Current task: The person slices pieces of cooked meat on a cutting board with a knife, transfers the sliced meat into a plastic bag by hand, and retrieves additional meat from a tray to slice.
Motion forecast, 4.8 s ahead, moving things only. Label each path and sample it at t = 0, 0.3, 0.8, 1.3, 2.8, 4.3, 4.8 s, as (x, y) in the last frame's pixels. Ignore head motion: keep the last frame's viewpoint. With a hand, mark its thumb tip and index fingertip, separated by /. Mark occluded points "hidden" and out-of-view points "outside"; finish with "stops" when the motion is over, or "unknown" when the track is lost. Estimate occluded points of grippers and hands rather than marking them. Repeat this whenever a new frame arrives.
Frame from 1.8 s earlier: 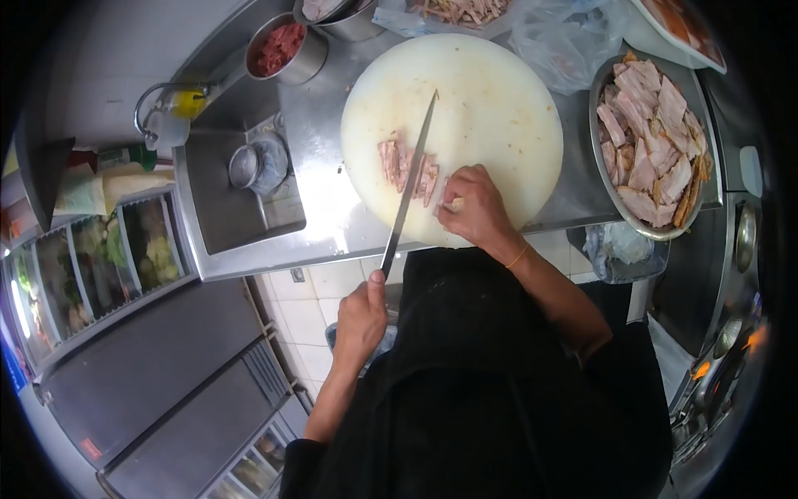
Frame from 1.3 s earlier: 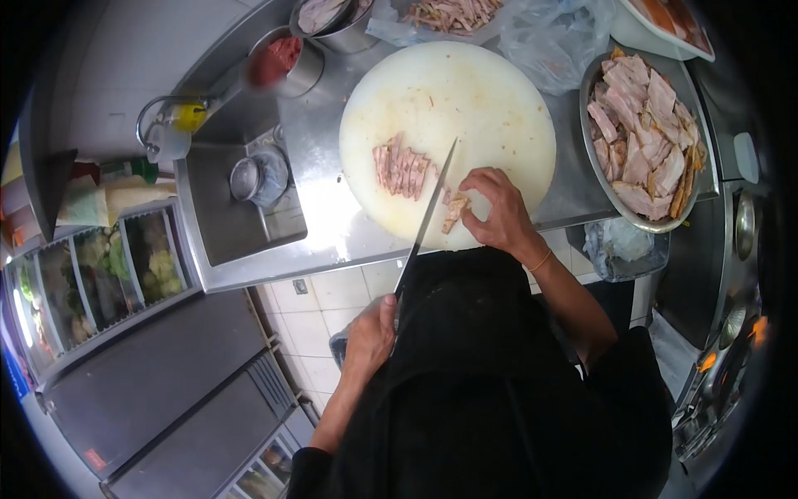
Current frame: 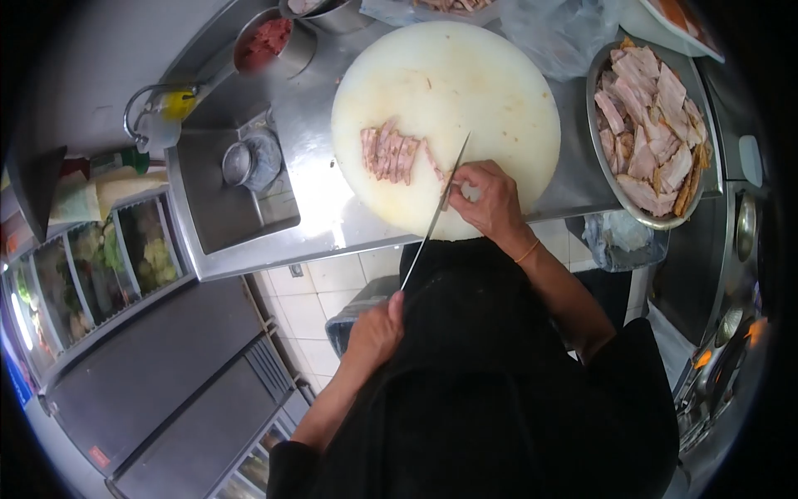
long knife with yellow handle: (425, 240) (413, 212) (390, 220) (403, 247) (419, 241) (349, 252) (386, 245)
bunch of cooked meat strips: (390, 153) (390, 153) (390, 153) (390, 153) (390, 153) (390, 163) (374, 153)
small piece of cooked meat: (451, 190) (450, 185) (439, 175) (438, 177) (450, 188) hidden hidden
left hand: (400, 292)/(394, 316) (378, 271)/(384, 304) (360, 280)/(364, 312) (373, 308)/(369, 326) (383, 300)/(385, 319) (325, 278)/(340, 315) (360, 263)/(371, 304)
right hand: (457, 187)/(461, 182) (458, 188)/(468, 187) (450, 176)/(449, 164) (447, 176)/(442, 162) (456, 182)/(458, 173) (391, 154)/(426, 118) (397, 153)/(398, 126)

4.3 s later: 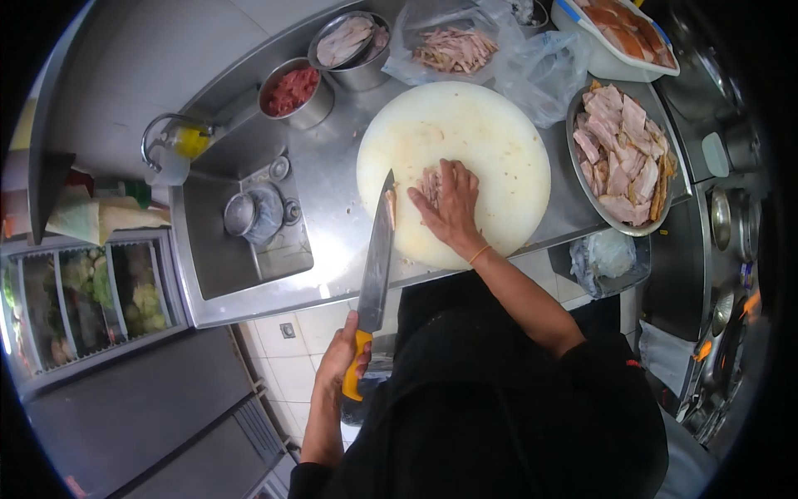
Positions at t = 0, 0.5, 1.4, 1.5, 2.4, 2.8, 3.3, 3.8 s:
long knife with yellow handle: (374, 284) (410, 276) (428, 179) (419, 185) (408, 202) (385, 233) (396, 255) (419, 268)
bunch of cooked meat strips: (431, 187) (422, 182) (452, 44) (461, 40) hidden hidden hidden hidden
flat browned slice of cooked meat: hidden hidden hidden hidden (646, 185) (606, 142) (454, 202) (451, 205)
left hand: (351, 309)/(365, 348) (386, 294)/(396, 335) (409, 208)/(435, 252) (400, 224)/(430, 260) (385, 238)/(406, 273) (364, 267)/(393, 307) (382, 305)/(391, 341) (401, 318)/(396, 345)
right hand: (414, 194)/(443, 162) (416, 194)/(419, 169) (434, 41)/(433, 39) (440, 41)/(440, 39) (647, 175)/(652, 173) (615, 137)/(615, 132) (472, 219)/(468, 200) (453, 191)/(452, 183)

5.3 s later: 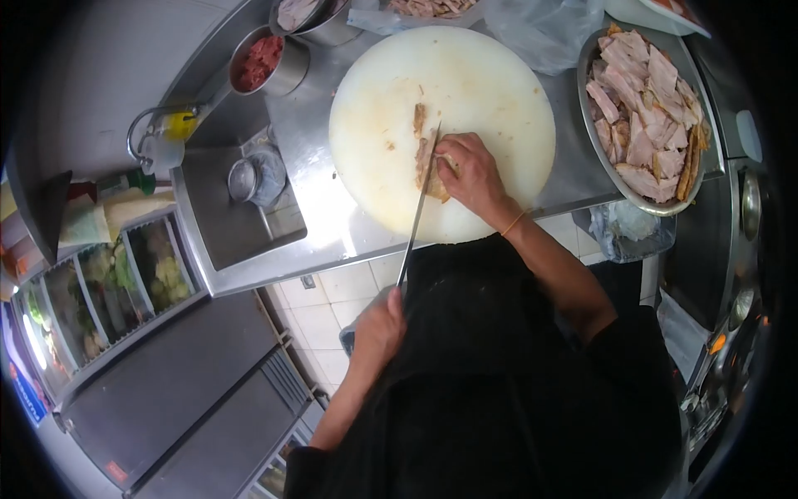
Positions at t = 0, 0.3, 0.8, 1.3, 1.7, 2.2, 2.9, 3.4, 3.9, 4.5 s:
long knife with yellow handle: (413, 237) (412, 233) (414, 220) (423, 221) (411, 267) (400, 216) (395, 254) (379, 236) (404, 245) (430, 117)
flat browned slice of cooked meat: (433, 172) (434, 170) (436, 170) (437, 171) (436, 167) (434, 163) (431, 160) (429, 163) (425, 149) outside
left hand: (397, 291)/(395, 313) (388, 288)/(390, 315) (391, 274)/(391, 301) (397, 272)/(397, 300) (385, 315)/(386, 338) (371, 270)/(371, 298) (366, 284)/(380, 322) (360, 285)/(354, 311) (377, 266)/(386, 307) (407, 144)/(434, 197)
right hand: (445, 161)/(441, 151) (453, 162)/(449, 153) (456, 163)/(455, 158) (456, 161)/(455, 158) (458, 165)/(460, 163) (450, 173)/(445, 155) (427, 156)/(434, 131) (444, 144)/(446, 122) (410, 154)/(423, 121) outside

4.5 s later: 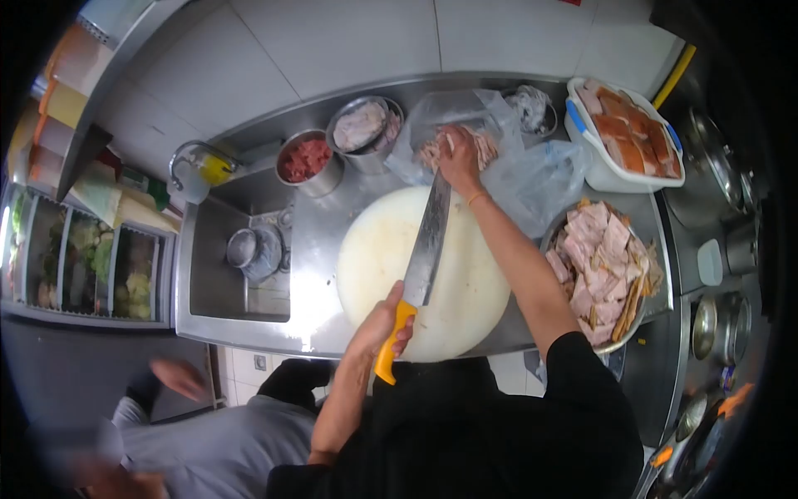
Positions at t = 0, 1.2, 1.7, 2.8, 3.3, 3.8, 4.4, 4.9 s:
long knife with yellow handle: (421, 264) (363, 303) (356, 314) (351, 326) (368, 330) (361, 346) (368, 349) (367, 370)
thick browned chunk of cooked meat: hidden hidden (579, 329) (438, 287) (417, 303) (405, 313) stops
left hand: (400, 279)/(408, 322) (337, 326)/(353, 356) (330, 331)/(345, 362) (331, 350)/(347, 383) (345, 368)/(353, 402) (343, 380)/(344, 407) (346, 387)/(351, 409) (344, 409)/(343, 429)
right hand: (441, 139)/(443, 130) (568, 241)/(575, 227) (576, 336)/(585, 319) (461, 301)/(461, 268) (433, 305)/(431, 270) (416, 325)/(404, 286) (400, 321)/(401, 291) (398, 315)/(400, 293)

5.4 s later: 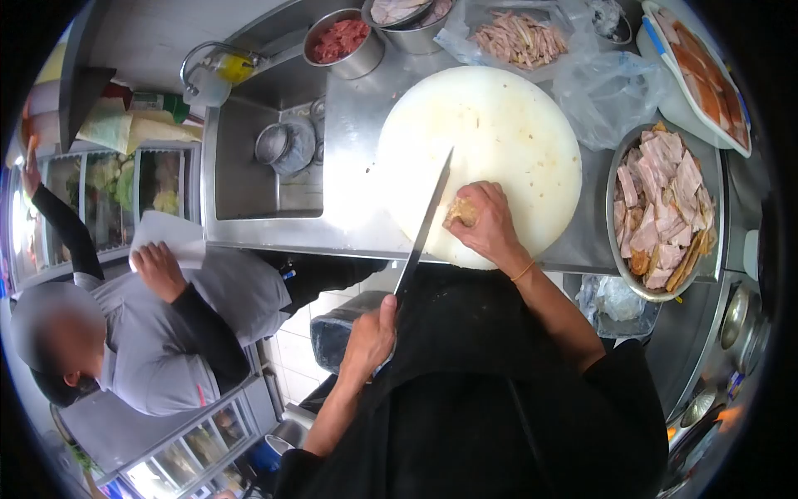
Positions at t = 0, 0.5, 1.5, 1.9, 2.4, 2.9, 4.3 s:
long knife with yellow handle: (415, 252) (401, 250) (415, 240) (418, 214) (406, 215) (389, 260) (410, 259)
left hand: (388, 294)/(389, 325) (379, 294)/(388, 326) (396, 282)/(397, 308) (397, 246)/(391, 279) (384, 247)/(371, 279) (362, 294)/(355, 318) (383, 303)/(380, 327)
right hand: (456, 218)/(461, 197) (445, 189)/(439, 175) (455, 148)/(449, 141) (488, 120)/(485, 109) (498, 145)/(500, 131) (369, 151)/(365, 103) (462, 225)/(470, 205)

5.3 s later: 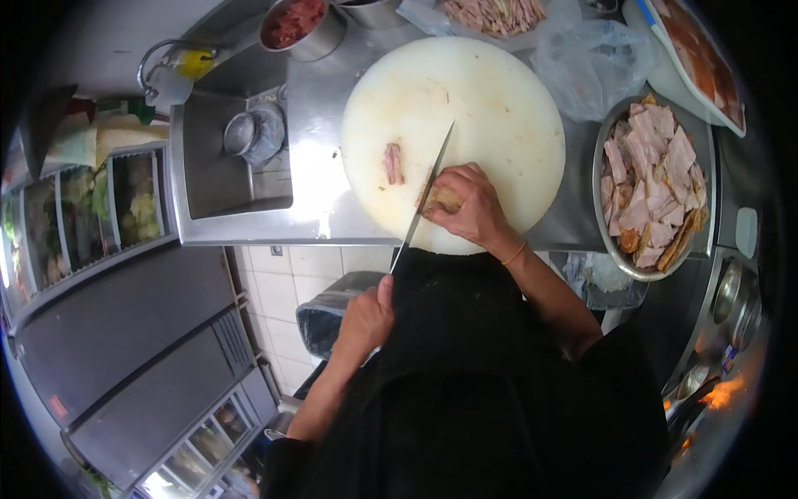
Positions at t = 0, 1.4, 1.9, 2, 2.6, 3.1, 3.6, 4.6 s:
long knife with yellow handle: (409, 235) (381, 235) (402, 262) (399, 268) (395, 226) (393, 257) (402, 226) (395, 267)
thick browned chunk of cooked meat: (441, 201) (444, 200) (446, 206) (446, 206) (456, 213) (443, 216) (449, 221) (444, 200)
left hand: (383, 282)/(381, 310) (360, 282)/(364, 308) (371, 310)/(370, 332) (370, 319)/(366, 342) (370, 277)/(372, 307) (365, 306)/(367, 326) (375, 271)/(376, 299) (363, 317)/(356, 338)
right hand: (436, 205)/(440, 187) (439, 208)/(444, 177) (447, 218)/(448, 188) (447, 219)/(448, 187) (452, 221)/(456, 195) (429, 201)/(433, 183) (427, 198)/(433, 182) (447, 215)/(449, 180)

